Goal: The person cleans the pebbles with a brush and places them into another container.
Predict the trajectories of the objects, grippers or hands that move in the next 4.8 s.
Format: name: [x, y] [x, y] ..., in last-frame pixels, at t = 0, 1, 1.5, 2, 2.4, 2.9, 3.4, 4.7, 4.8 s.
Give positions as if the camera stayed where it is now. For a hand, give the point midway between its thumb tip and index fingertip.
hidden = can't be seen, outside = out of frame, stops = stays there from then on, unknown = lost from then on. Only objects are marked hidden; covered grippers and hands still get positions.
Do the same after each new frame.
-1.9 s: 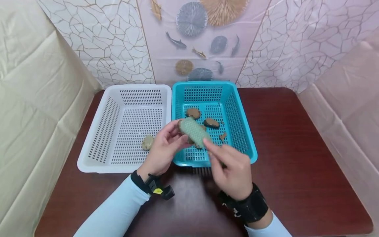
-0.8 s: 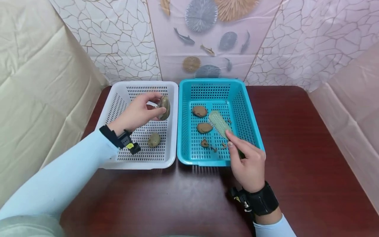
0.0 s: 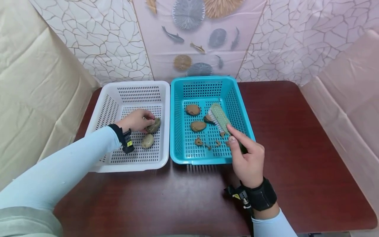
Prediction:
green scrub brush: [223, 120] [233, 118] [234, 119] [234, 119] [214, 121] [206, 125] [207, 121] [202, 122] [202, 122]
flat tan pebble: [198, 126] hidden hidden [207, 113] [193, 124] [185, 126] stops
left hand: [159, 121] [208, 123] [214, 123] [216, 115] [198, 123] [190, 126] stops
right hand: [233, 131] [243, 129] [242, 129] [242, 131] [225, 132] [214, 136] [216, 132] stops

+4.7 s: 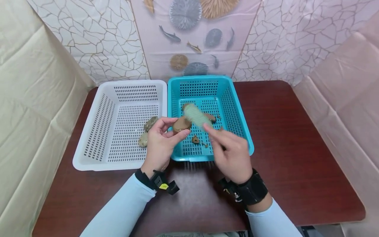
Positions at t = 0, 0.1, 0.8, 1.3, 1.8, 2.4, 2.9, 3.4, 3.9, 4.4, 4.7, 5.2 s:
green scrub brush: [200, 120] [200, 120] [204, 119] [202, 120] [204, 118] [204, 120] [200, 124] [195, 125] [198, 126] [204, 123] [208, 121] [211, 120]
right hand: [212, 128] [212, 129] [216, 127] [213, 127] [213, 129] [213, 130] [210, 131] [208, 134] [210, 135] unknown

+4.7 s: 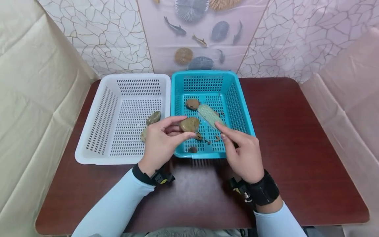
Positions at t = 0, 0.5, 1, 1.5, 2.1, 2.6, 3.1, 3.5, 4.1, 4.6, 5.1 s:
green scrub brush: [212, 118] [215, 118] [213, 117] [197, 126] [197, 127] [197, 126] [194, 126] [216, 117] [230, 115] [243, 113] [250, 113]
flat tan pebble: [189, 124] [187, 116] [186, 121] [188, 116] [191, 117] [187, 120] [188, 122] [153, 95] [143, 115] stops
left hand: [195, 127] [189, 118] [188, 118] [189, 116] [192, 117] [193, 119] [190, 122] [155, 95] [145, 114] [199, 89] [220, 117]
right hand: [221, 130] [222, 131] [222, 129] [211, 134] [212, 134] [214, 134] [209, 135] [226, 127] [239, 127] [251, 126] [258, 126]

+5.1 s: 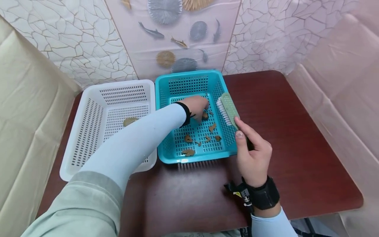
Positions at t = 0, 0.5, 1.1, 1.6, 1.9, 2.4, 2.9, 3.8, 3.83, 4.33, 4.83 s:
green scrub brush: [231, 112] [225, 113] [199, 124] [195, 123] [194, 121] [195, 119] [186, 126] [194, 118] [191, 118] [181, 128] [182, 127]
dark oblong pebble: [204, 115] [204, 106] [175, 129] [172, 131] [166, 128] [161, 132] [161, 131] [165, 127] stops
left hand: [206, 117] [207, 112] [188, 127] [182, 129] [175, 127] [172, 131] [173, 131] [175, 127] stops
right hand: [240, 125] [234, 126] [210, 134] [207, 130] [205, 132] [203, 129] [198, 135] [203, 128] [201, 129] [196, 134] [197, 135]

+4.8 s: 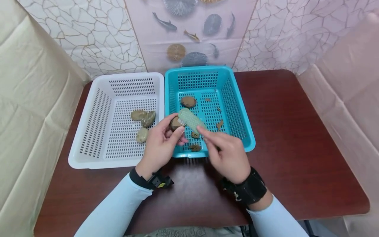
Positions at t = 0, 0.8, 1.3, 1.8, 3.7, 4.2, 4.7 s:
green scrub brush: [194, 123] [197, 123] [196, 124] [199, 124] [210, 117] [197, 126] hidden
left hand: [188, 122] [191, 129] [187, 122] [188, 126] [188, 125] [186, 124] [183, 121]

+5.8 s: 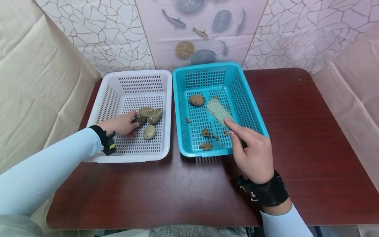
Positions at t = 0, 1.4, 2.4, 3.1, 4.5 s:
green scrub brush: [221, 115] [242, 110] [227, 115] [219, 116] [206, 127]
round muddy brown pebble: [197, 100] hidden [186, 120] [191, 125] [195, 133]
left hand: [144, 122] [210, 98] [199, 117] [201, 123] [206, 129]
right hand: [232, 126] [251, 123] [237, 127] [226, 127] [219, 132]

